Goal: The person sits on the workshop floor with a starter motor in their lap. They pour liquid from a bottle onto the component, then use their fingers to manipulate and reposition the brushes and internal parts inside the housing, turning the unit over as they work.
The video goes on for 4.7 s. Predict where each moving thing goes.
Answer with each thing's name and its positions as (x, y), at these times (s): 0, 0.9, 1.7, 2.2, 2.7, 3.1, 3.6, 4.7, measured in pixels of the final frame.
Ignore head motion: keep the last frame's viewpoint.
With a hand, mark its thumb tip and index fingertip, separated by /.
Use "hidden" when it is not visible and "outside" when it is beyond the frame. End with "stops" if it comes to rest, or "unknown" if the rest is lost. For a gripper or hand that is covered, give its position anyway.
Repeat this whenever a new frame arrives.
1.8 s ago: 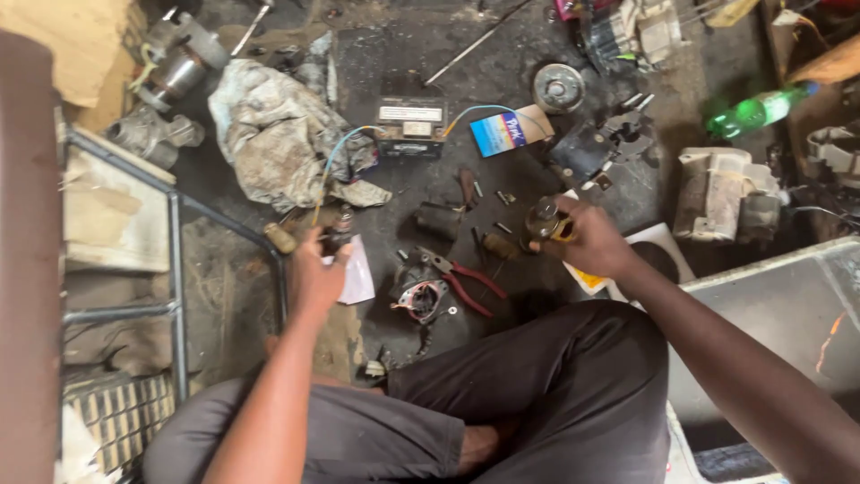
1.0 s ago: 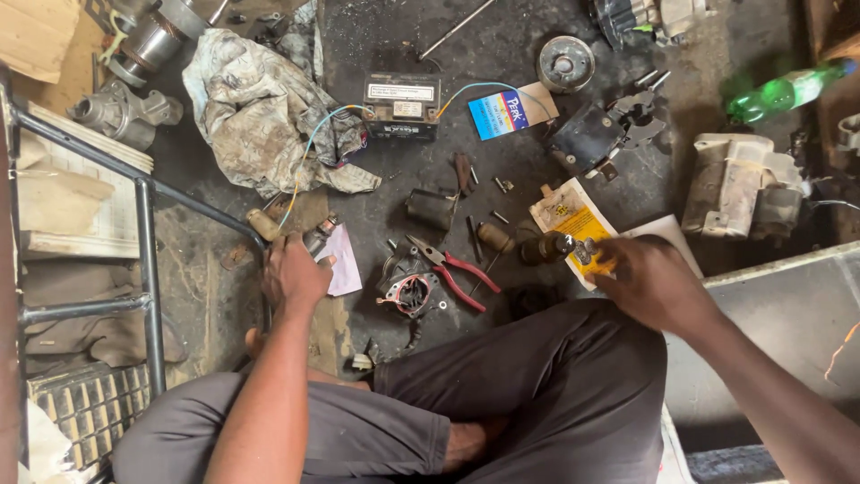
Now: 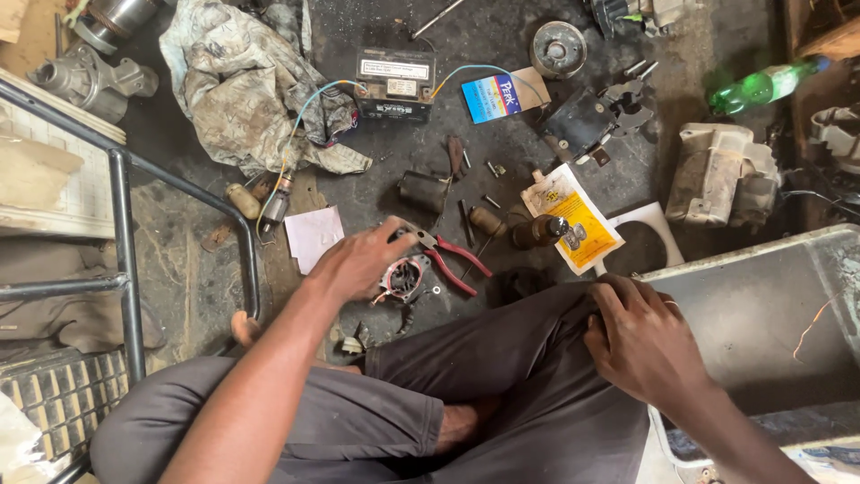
starter motor housing with red seal: (400, 277) (326, 309) (331, 246) (440, 292) (415, 296) (432, 291) (441, 305) (439, 309)
left hand: (366, 277)/(410, 238) (316, 340)/(333, 258) (328, 279)/(326, 196) (461, 340)/(424, 249) (416, 323)/(406, 247) (414, 313)/(434, 225) (433, 333)/(453, 254) (432, 333)/(456, 259)
right hand: (593, 326)/(599, 287) (449, 158)/(438, 139) (382, 97)/(384, 90) (536, 270)/(536, 262) (481, 294)/(484, 288) (492, 289)/(490, 284) (496, 324)/(489, 311) (473, 341)/(448, 319)

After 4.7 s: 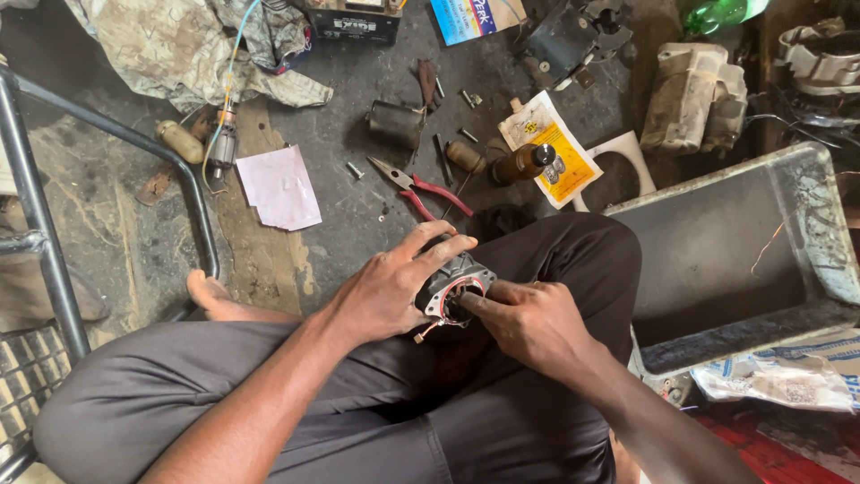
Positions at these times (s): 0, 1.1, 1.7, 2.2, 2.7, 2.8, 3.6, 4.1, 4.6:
starter motor housing with red seal: (454, 289) (460, 285) (462, 283) (464, 285) (466, 286) (466, 286) (468, 286) (471, 292) (475, 291)
left hand: (447, 312)/(471, 239) (452, 313)/(479, 234) (453, 312)/(480, 234) (455, 308)/(480, 232) (453, 312)/(484, 233) (452, 311)/(483, 233) (450, 313)/(487, 235) stops
right hand: (485, 316)/(460, 297) (480, 311)/(466, 296) (485, 308)/(469, 293) (489, 309)/(470, 294) (490, 311)/(475, 298) (489, 312)/(473, 297) (480, 306)/(478, 296) (491, 309)/(486, 293) (482, 303)/(489, 294)

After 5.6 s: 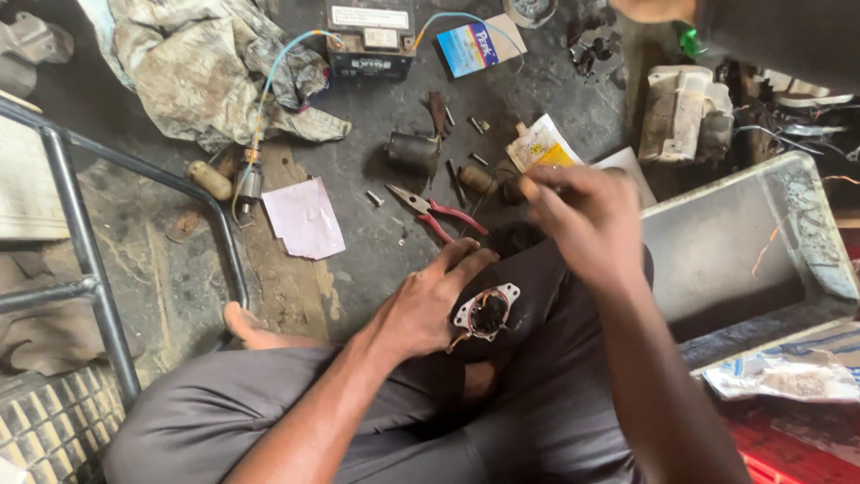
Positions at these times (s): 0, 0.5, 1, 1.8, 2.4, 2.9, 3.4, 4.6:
starter motor housing with red seal: (482, 308) (485, 316) (488, 317) (479, 304) (482, 308) (478, 298) (433, 291) (429, 277)
left hand: (470, 325)/(490, 251) (470, 329)/(493, 264) (472, 332)/(494, 263) (477, 320)/(491, 252) (475, 330)/(495, 256) (472, 319)/(487, 235) (440, 305)/(484, 254) (465, 319)/(511, 275)
right hand: (530, 191)/(527, 184) (405, 119)/(397, 109) (440, 135)/(436, 127) (515, 324)/(512, 313) (528, 318)/(526, 307) (555, 317)/(546, 291) (440, 277)/(416, 267) (453, 266)/(416, 258)

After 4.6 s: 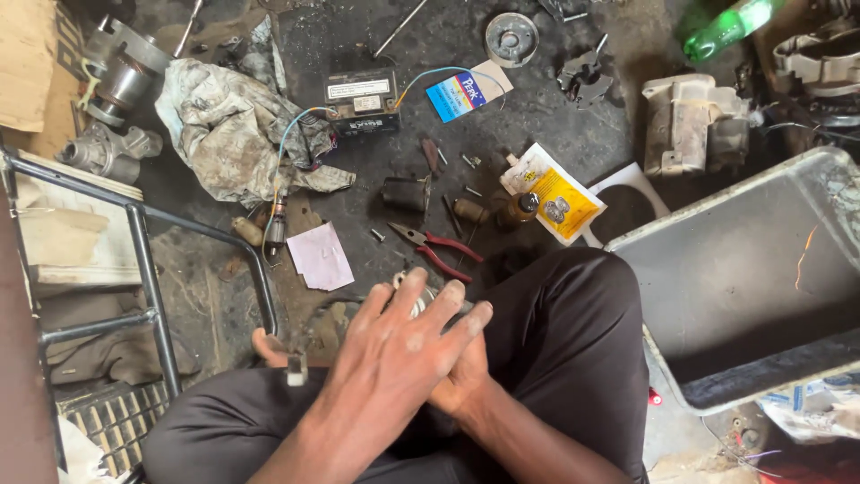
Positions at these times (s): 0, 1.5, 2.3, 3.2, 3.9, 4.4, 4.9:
starter motor housing with red seal: (417, 307) (356, 300) (335, 315) (350, 312) (350, 312) (332, 313) (314, 300)
wooden-handled screwdriver: (470, 214) hidden hidden (440, 343) (430, 336) (425, 325) (449, 295)
left hand: (439, 346)/(480, 302) (378, 340)/(318, 261) (358, 355)/(297, 285) (371, 350)/(328, 284) (372, 350)/(328, 285) (353, 354)/(301, 287) (345, 331)/(275, 268)
right hand: (454, 296)/(415, 290) (457, 228)/(442, 203) (461, 199)/(463, 193) (459, 363)/(452, 346) (443, 356)/(438, 335) (440, 334)/(435, 320) (467, 309)/(463, 304)

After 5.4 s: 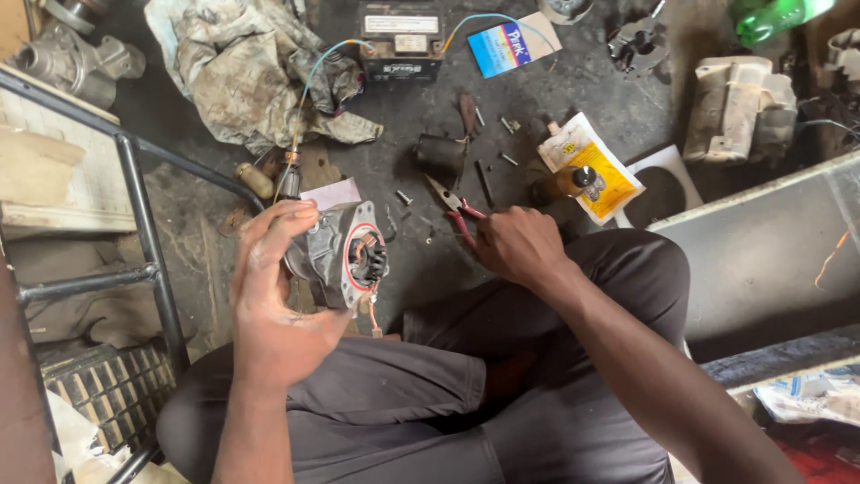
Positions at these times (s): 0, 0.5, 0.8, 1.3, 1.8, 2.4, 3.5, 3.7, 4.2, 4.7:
starter motor housing with red seal: (340, 254) (337, 258) (337, 255) (429, 286) (480, 296) (494, 312) stops
left hand: (366, 285)/(311, 214) (368, 295)/(297, 215) (366, 297)/(301, 213) (436, 331)/(412, 232) (480, 337)/(483, 248) (491, 340)/(521, 273) (477, 338)/(535, 286) (481, 339)/(533, 283) (494, 337)/(518, 270) (476, 336)/(514, 269)
right hand: (468, 238)/(490, 242) (414, 207)/(408, 205) (398, 207)/(400, 201) (537, 283)/(532, 257) (562, 311)/(558, 290) (525, 335)/(516, 324) (524, 342)/(521, 328) (536, 341)/(523, 328) (536, 355)/(537, 345) (490, 371)/(492, 364)

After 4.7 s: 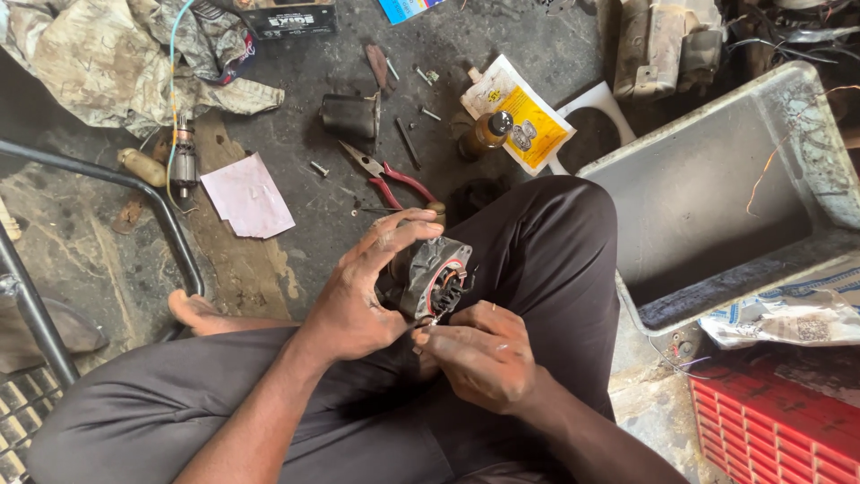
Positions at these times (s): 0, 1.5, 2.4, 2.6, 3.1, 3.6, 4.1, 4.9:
left hand: (410, 305)/(435, 230) (436, 317)/(442, 235) (443, 327)/(433, 226) (441, 323)/(431, 222) (445, 320)/(438, 224) (446, 321)/(437, 223) (444, 323)/(438, 225) (450, 335)/(446, 235)
right hand: (427, 339)/(424, 332) (480, 302)/(486, 280) (481, 310)/(493, 267) (485, 329)/(498, 286) (479, 296)/(476, 278) (493, 296)/(482, 275) (480, 296)/(482, 281) (474, 302)/(472, 299)

